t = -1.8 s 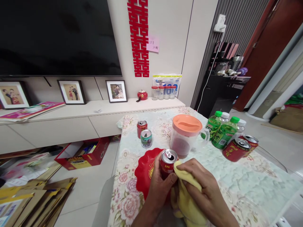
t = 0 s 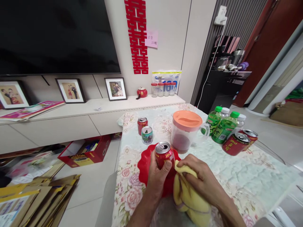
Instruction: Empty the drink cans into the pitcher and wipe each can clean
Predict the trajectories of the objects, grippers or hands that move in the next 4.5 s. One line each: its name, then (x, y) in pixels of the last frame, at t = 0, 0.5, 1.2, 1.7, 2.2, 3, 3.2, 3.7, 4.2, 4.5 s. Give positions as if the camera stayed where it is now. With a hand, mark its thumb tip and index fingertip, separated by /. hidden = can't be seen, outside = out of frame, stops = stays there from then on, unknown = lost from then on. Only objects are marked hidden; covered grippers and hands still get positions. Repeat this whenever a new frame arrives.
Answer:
red drink can: (165, 155) (169, 158) (168, 155) (170, 157) (166, 155) (168, 155) (167, 156) (170, 159) (167, 155) (166, 155)
left hand: (169, 159)/(164, 149) (176, 165)/(169, 149) (168, 158)/(162, 146) (172, 162)/(164, 148) (170, 161)/(160, 147) (167, 159)/(161, 146) (168, 161)/(161, 146) (177, 165)/(171, 151) (163, 157)/(160, 144) (168, 159)/(161, 144)
right hand: (189, 175)/(178, 170) (190, 172)/(181, 164) (188, 172)/(179, 167) (188, 176)/(178, 170) (188, 178)/(176, 174) (188, 180)/(176, 176) (190, 183)/(176, 179) (191, 168)/(183, 161) (188, 181)/(175, 178) (187, 177)/(176, 173)

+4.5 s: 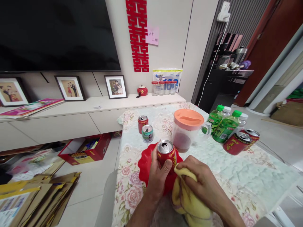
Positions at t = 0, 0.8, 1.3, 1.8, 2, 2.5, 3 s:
red drink can: (167, 154) (169, 156) (167, 154) (172, 157) (168, 155) (167, 149) (174, 145)
yellow cloth: (189, 199) (190, 197) (190, 198) (193, 191) (191, 195) (188, 186) (192, 187)
left hand: (169, 158)/(161, 143) (174, 164)/(161, 143) (170, 159)/(159, 143) (180, 168)/(166, 145) (173, 164)/(162, 144) (173, 157)/(157, 138) (183, 149)/(164, 134)
right hand: (188, 176)/(177, 171) (187, 175)/(178, 171) (188, 177)/(177, 173) (190, 172)/(184, 164) (187, 175)/(179, 170) (187, 159)/(182, 152) (190, 160)/(178, 152)

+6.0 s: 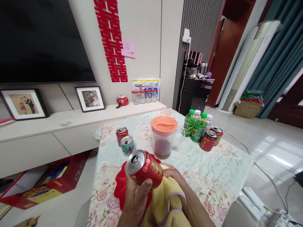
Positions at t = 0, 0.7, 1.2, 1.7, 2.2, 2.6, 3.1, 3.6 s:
red drink can: (144, 169) (147, 168) (153, 169) (158, 176) (153, 174) (152, 174) (156, 174) (162, 175)
yellow cloth: (168, 202) (168, 198) (171, 193) (176, 197) (176, 202) (180, 204) (183, 206) (187, 187)
left hand: (148, 177)/(140, 157) (152, 174)/(138, 156) (160, 176)/(146, 157) (167, 189)/(153, 160) (163, 183)/(147, 163) (159, 181)/(145, 161) (164, 181)/(150, 161) (176, 186)/(157, 163)
right hand: (162, 180)/(157, 172) (163, 170)/(164, 168) (170, 170)/(167, 163) (170, 163)/(162, 158) (163, 166)/(162, 176) (178, 169)/(178, 175) (177, 163)/(174, 160) (162, 191)/(162, 156)

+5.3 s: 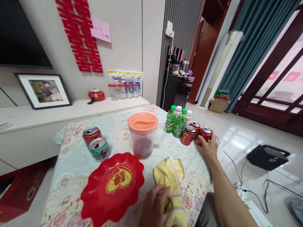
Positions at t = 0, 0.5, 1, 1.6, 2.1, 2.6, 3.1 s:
red drink can: (92, 137) (92, 137) (92, 137) (92, 137) (76, 136) (110, 164) (112, 171)
left hand: (176, 223)/(168, 189) (173, 223)/(171, 191) (131, 200)/(132, 183) (95, 135)/(76, 124) (83, 130)/(70, 121) (116, 165)/(110, 150) (118, 174)/(113, 153)

